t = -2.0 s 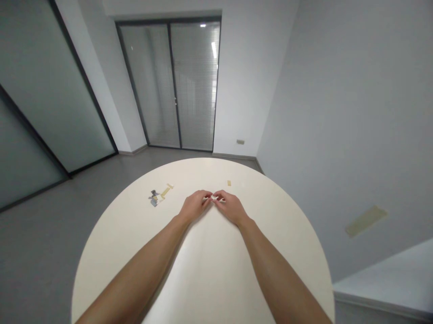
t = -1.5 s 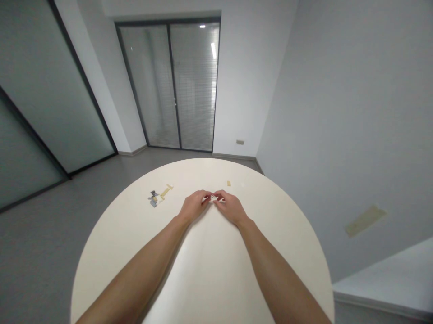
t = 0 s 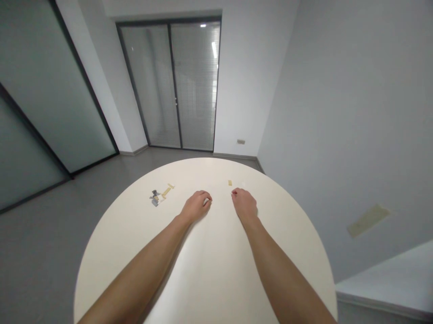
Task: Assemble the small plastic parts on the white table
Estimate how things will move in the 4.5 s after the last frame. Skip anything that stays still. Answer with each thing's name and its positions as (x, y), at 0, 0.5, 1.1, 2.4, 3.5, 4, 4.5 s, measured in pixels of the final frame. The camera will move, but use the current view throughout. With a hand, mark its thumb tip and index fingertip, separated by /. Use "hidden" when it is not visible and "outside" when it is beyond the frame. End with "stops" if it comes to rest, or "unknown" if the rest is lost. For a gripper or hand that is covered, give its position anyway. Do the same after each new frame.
small white plastic assembly: (206, 201) (207, 201) (207, 202) (204, 199) hidden hidden (217, 202)
tiny white plastic piece: (234, 193) (245, 187) (247, 184) hidden hidden hidden hidden
left hand: (209, 202)/(212, 202) (210, 202)/(212, 202) (210, 203)/(213, 203) (207, 199)/(209, 199) (189, 193)/(181, 185) (193, 195)/(188, 186) (213, 204)/(218, 202)
right hand: (233, 194)/(233, 194) (245, 188)/(245, 188) (248, 184)/(248, 185) (237, 195)/(240, 190) (234, 198)/(233, 193) (234, 197)/(233, 193) (222, 203)/(220, 199)

